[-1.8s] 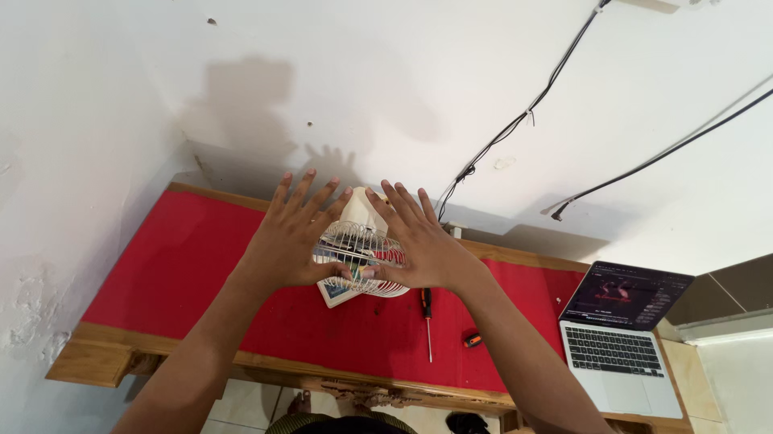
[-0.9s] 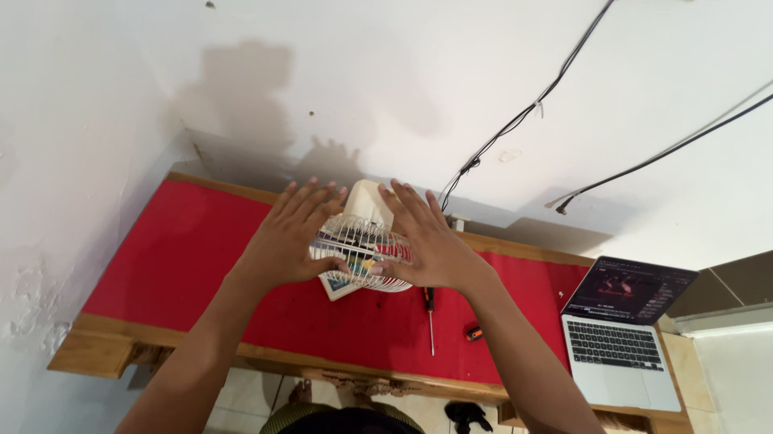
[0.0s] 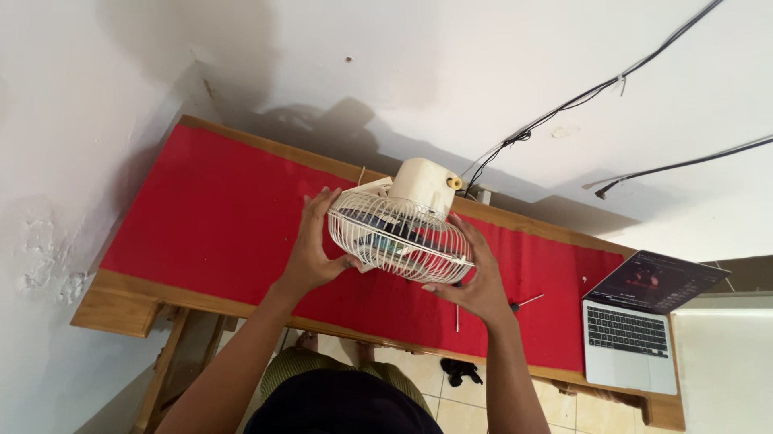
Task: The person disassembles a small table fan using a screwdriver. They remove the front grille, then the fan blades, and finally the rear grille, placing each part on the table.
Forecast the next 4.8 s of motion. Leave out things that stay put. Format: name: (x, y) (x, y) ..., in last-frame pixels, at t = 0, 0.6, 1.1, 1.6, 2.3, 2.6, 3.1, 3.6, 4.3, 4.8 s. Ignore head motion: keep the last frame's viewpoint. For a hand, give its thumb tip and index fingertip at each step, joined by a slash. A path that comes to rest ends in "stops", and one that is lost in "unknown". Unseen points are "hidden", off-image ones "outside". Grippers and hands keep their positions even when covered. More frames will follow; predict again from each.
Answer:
cream table fan: (406, 221) (410, 217) (412, 209) (395, 192) (400, 176) (391, 177) (388, 181) (388, 181) (401, 195) (435, 179)
front fan grille with yellow hub: (394, 253) (396, 252) (401, 247) (396, 242) (408, 221) (391, 224) (389, 227) (387, 230) (410, 243) (415, 217)
left hand: (363, 263)/(334, 193) (329, 201)/(334, 197) (356, 178)/(366, 172) (384, 190)/(395, 183) (420, 223)/(407, 171) (408, 247)/(396, 190) (407, 254)/(390, 199) (404, 252)/(393, 197) (411, 247)/(391, 202) (337, 191)/(331, 162)
right hand: (424, 290)/(454, 218) (426, 287)/(461, 226) (439, 290)/(467, 248) (405, 282)/(436, 246) (442, 213)/(451, 191) (406, 207)/(415, 196) (396, 219)/(409, 203) (393, 222)/(406, 212) (414, 275)/(449, 231) (438, 249)/(503, 186)

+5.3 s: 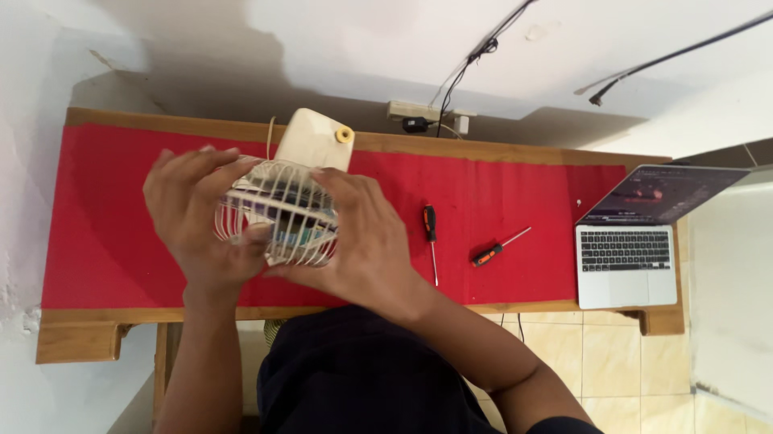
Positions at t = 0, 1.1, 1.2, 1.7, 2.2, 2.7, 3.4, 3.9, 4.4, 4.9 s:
cream table fan: (296, 181) (258, 203) (254, 204) (249, 206) (254, 207) (255, 200) (253, 202) (285, 189) (317, 165) (294, 159)
front fan grille with yellow hub: (275, 231) (242, 254) (239, 256) (236, 260) (241, 260) (240, 254) (243, 263) (263, 249) (283, 211) (271, 202)
short black and orange screwdriver: (499, 248) (385, 255) (368, 260) (344, 262) (410, 200) (436, 203) (411, 209) stops
long black and orange screwdriver: (431, 241) (431, 241) (431, 241) (431, 241) (431, 241) (431, 241) (385, 198) (335, 117) (394, 112) (370, 153)
left hand: (264, 227)/(246, 166) (228, 256)/(191, 198) (225, 263)/(189, 201) (220, 268)/(190, 206) (231, 267)/(198, 206) (249, 270)/(192, 200) (317, 291)/(264, 242) (324, 260)/(274, 232) (319, 234)/(272, 186) (317, 228)/(254, 182)
right hand: (280, 275)/(320, 167) (394, 267)/(379, 243) (376, 269)/(356, 247) (363, 273)/(339, 259) (417, 224)/(412, 202) (421, 214)/(438, 194) (429, 212)/(433, 192) (334, 166)/(324, 134) (363, 149)/(376, 128) (396, 165)/(398, 159)

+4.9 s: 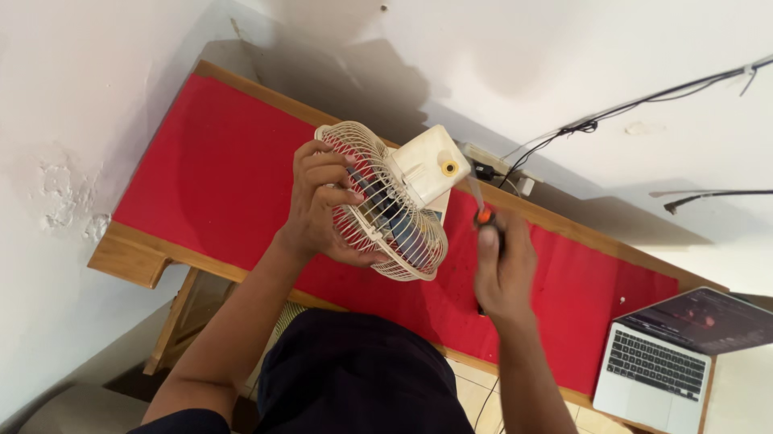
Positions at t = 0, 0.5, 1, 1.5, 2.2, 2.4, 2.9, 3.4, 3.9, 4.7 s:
cream table fan: (399, 189) (399, 187) (402, 188) (405, 186) (409, 187) (407, 187) (406, 189) (408, 192) (411, 194) (426, 197)
front fan grille with yellow hub: (364, 221) (361, 220) (363, 221) (367, 218) (370, 218) (368, 219) (366, 220) (367, 220) (369, 220) (385, 225)
long black and orange screwdriver: (483, 213) (445, 278) (446, 283) (437, 286) (443, 284) (433, 289) (442, 291) (428, 291) (423, 293) (518, 284)
left hand: (392, 258)/(357, 199) (390, 254)/(355, 198) (395, 257)/(360, 203) (396, 256)/(361, 202) (403, 260)/(365, 206) (400, 262)/(363, 207) (399, 261)/(360, 206) (402, 265)/(367, 209) (402, 273)/(369, 210) (426, 267)/(396, 220)
right hand: (483, 223)/(484, 217) (453, 302)/(460, 273) (466, 304)/(458, 283) (444, 310)/(445, 285) (453, 306)/(449, 283) (444, 309)/(440, 288) (454, 310)/(448, 290) (434, 306)/(435, 284) (419, 309)/(436, 295) (470, 293)/(489, 292)

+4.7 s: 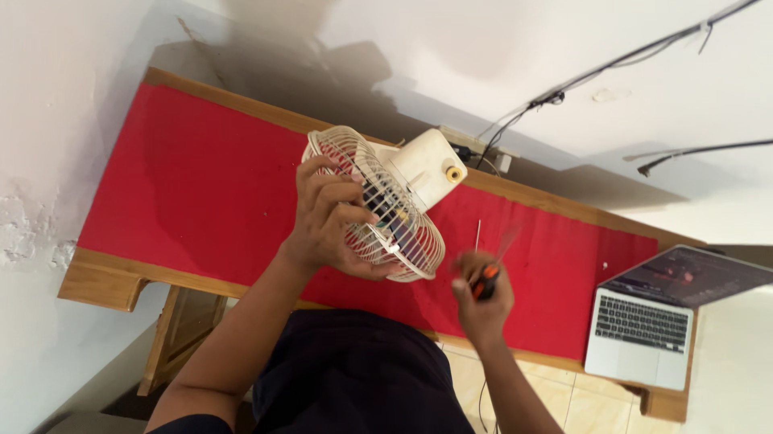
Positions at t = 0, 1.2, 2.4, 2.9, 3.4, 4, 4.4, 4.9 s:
cream table fan: (395, 190) (391, 186) (391, 187) (386, 185) (382, 190) (384, 186) (383, 188) (383, 179)
front fan grille with yellow hub: (356, 223) (340, 209) (339, 208) (334, 207) (326, 215) (325, 201) (324, 205) (325, 198)
long black and orange screwdriver: (493, 268) (482, 182) (487, 180) (484, 190) (479, 184) (429, 290) (482, 248) (482, 168)
left hand: (404, 260)/(366, 217) (348, 232)/(295, 153) (348, 232)/(307, 156) (334, 231)/(305, 153) (379, 255)/(368, 215) (368, 253)/(356, 242) (368, 260)/(350, 240) (359, 215)/(343, 206)
right hand: (454, 278)/(473, 275) (431, 185)/(441, 169) (429, 196)/(447, 177) (421, 198)/(445, 192) (420, 198)/(446, 180) (422, 308)/(439, 301) (440, 258)/(455, 261) (424, 179)/(449, 172)

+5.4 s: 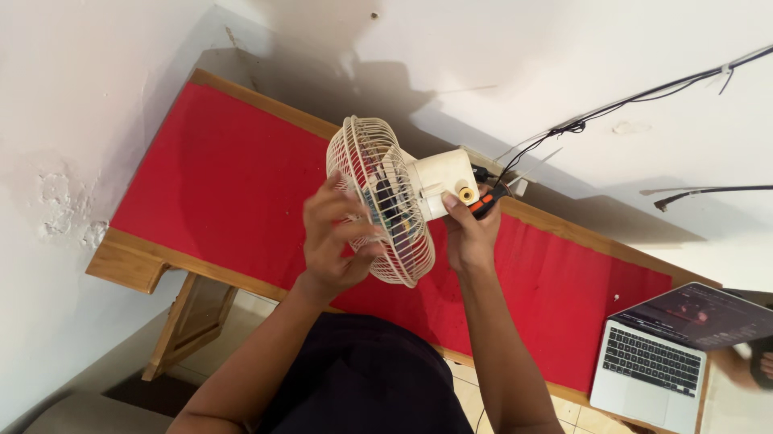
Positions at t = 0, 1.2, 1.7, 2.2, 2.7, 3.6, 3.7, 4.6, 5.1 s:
cream table fan: (411, 193) (423, 205) (415, 209) (421, 218) (423, 226) stops
front fan grille with yellow hub: (358, 207) (462, 184) (462, 193) (466, 194) (475, 205) (472, 223) stops
long black and orange screwdriver: (501, 189) hidden hidden (450, 269) (441, 288) (448, 331) (457, 323) (484, 283) (475, 285)
left hand: (388, 254)/(373, 229) (365, 158)/(380, 163) (399, 174)/(386, 184) (400, 164)/(389, 180) (429, 163)/(440, 171) (447, 169)/(449, 187) (451, 163)/(451, 184) stops
right hand: (451, 198)/(472, 189) (497, 194)/(474, 170) (491, 205)/(462, 185) (487, 240)/(439, 236) (477, 259)/(434, 250) (453, 330)/(444, 341) (460, 332)/(461, 330) (480, 291)/(494, 284) (467, 290)/(482, 288)

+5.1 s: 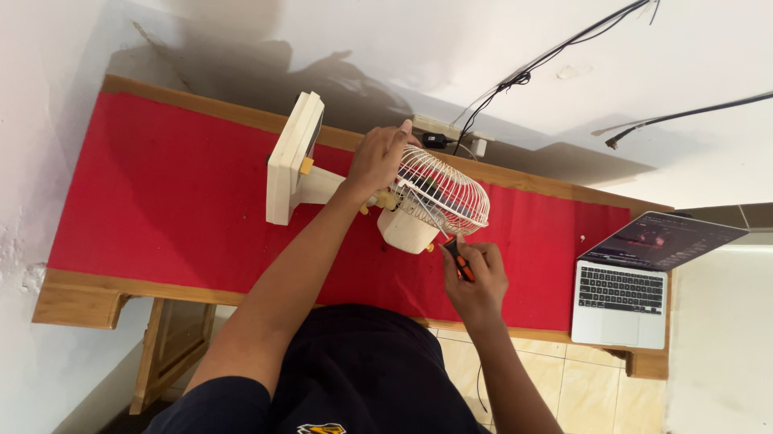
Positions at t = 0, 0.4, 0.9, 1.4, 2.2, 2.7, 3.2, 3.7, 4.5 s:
front fan grille with yellow hub: (441, 182) (441, 181) (443, 182) (430, 186) (423, 166) (531, 206) (591, 251) (539, 248) (504, 255)
long black and orange screwdriver: (451, 244) (466, 229) (467, 242) (504, 211) (506, 207) (672, 265) (634, 264) (583, 308) (506, 344)
left hand: (404, 122)/(414, 152) (411, 129)/(413, 152) (410, 126)/(418, 150) (397, 149)/(412, 157) (371, 121)/(380, 118) (459, 162)/(463, 149) (428, 177)/(418, 162) (380, 234)/(353, 171) (393, 228)/(352, 162)
right hand: (444, 250)/(458, 245) (462, 237)/(473, 225) (466, 255)/(482, 249) (474, 206)/(481, 212) (459, 210)/(487, 213) (601, 249)/(631, 255) (571, 265)/(633, 271) (542, 273)/(580, 295) (499, 318)/(500, 337)

